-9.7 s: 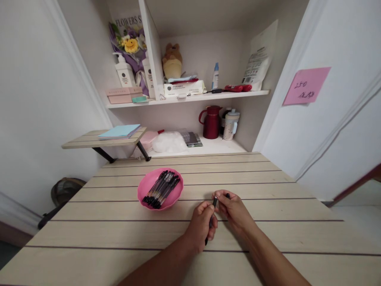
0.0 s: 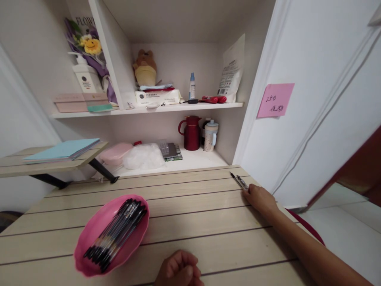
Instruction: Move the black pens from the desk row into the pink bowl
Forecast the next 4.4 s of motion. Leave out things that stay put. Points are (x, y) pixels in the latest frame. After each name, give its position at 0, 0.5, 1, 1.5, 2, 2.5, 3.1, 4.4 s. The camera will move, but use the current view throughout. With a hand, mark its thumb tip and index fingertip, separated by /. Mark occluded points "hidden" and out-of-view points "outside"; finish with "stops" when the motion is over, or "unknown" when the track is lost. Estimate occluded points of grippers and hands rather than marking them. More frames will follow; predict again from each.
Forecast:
black gel pen: hidden hidden hidden hidden hidden (128, 221) (191, 253) (176, 279)
clear pen cap with black clip: hidden hidden hidden hidden hidden (140, 208) (194, 241) (198, 237)
right hand: (245, 190)/(250, 195) (244, 190)/(250, 195) (243, 191)/(250, 195) (245, 207)/(253, 213) (204, 268)/(213, 279) (173, 259)/(181, 272) (200, 218)/(196, 231) (183, 232)/(183, 237)

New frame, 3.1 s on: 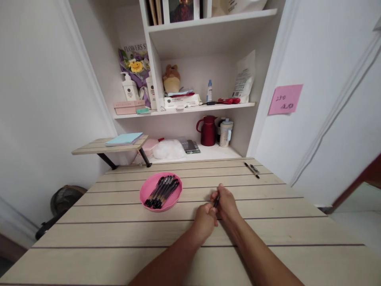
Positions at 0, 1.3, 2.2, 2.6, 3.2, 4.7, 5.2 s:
black gel pen: (215, 205) (211, 203) (209, 203) (208, 204) (209, 202) (240, 163) (241, 161)
clear pen cap with black clip: (217, 198) (220, 193) (222, 191) (220, 192) (226, 190) hidden hidden
left hand: (216, 209)/(220, 209) (210, 199)/(212, 207) (210, 201)/(213, 208) (209, 201)/(212, 208) (212, 202)/(214, 209) (214, 206)/(212, 206) unknown
right hand: (222, 183)/(219, 192) (210, 188)/(210, 194) (211, 188)/(211, 193) (211, 189)/(212, 195) (218, 186)/(215, 186) (241, 166)/(240, 165) (240, 165)/(239, 164)

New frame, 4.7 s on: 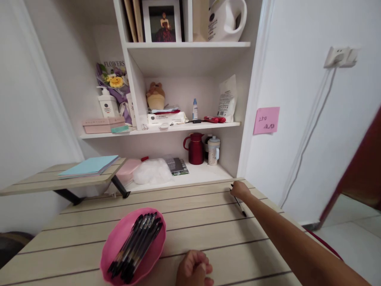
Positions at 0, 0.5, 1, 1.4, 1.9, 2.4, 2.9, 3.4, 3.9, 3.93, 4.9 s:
black gel pen: (239, 203) (238, 197) (230, 196) stops
right hand: (234, 192)/(232, 190) (233, 190)/(232, 188) (233, 188)/(235, 187) (233, 189)/(235, 188) (239, 195)/(239, 194) (245, 213)/(246, 215) (238, 199)/(238, 199) (239, 190)/(240, 190) (235, 192)/(235, 191) stops

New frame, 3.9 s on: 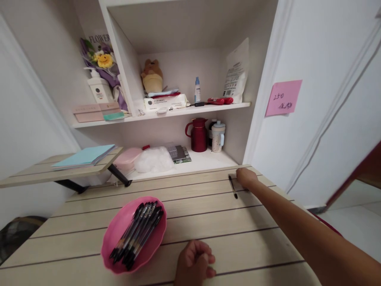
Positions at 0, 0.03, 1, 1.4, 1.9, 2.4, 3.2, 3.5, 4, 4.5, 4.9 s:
black gel pen: (233, 187) (233, 187) (233, 187) (233, 187) (233, 187) (233, 187) (233, 187) (232, 188) (238, 186) (240, 184) (242, 186)
right hand: (240, 179)/(239, 179) (240, 179)/(239, 179) (241, 181)/(241, 181) (248, 189)/(247, 189) (243, 187)/(244, 185) (240, 180)/(243, 182) (240, 180)/(243, 182) (236, 187)/(242, 189) (240, 190)/(243, 193) (245, 190)/(248, 193) (245, 199)/(250, 201)

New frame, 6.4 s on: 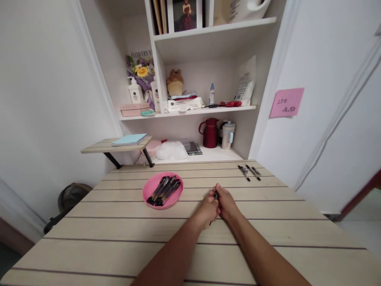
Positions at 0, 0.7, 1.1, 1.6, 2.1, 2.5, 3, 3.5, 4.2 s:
black gel pen: (213, 207) (216, 210) (215, 207) (214, 209) (213, 208) (214, 208) (213, 209) (212, 195) (214, 194)
clear pen cap with black clip: (216, 193) (227, 187) (228, 192) hidden hidden hidden hidden hidden (224, 197)
left hand: (220, 200)/(222, 199) (223, 202)/(225, 206) (220, 199)/(223, 202) (219, 196)/(221, 201) (218, 195)/(220, 201) (219, 196)/(218, 200) (217, 197)/(221, 199) (216, 196)/(219, 193) (206, 189)/(209, 187)
right hand: (217, 183)/(213, 190) (231, 178)/(226, 181) (228, 181)/(227, 183) (217, 184)/(220, 191) (218, 185)/(217, 190) (217, 187)/(217, 191) (222, 184)/(221, 186) (225, 194)/(222, 195) (221, 199)/(220, 204)

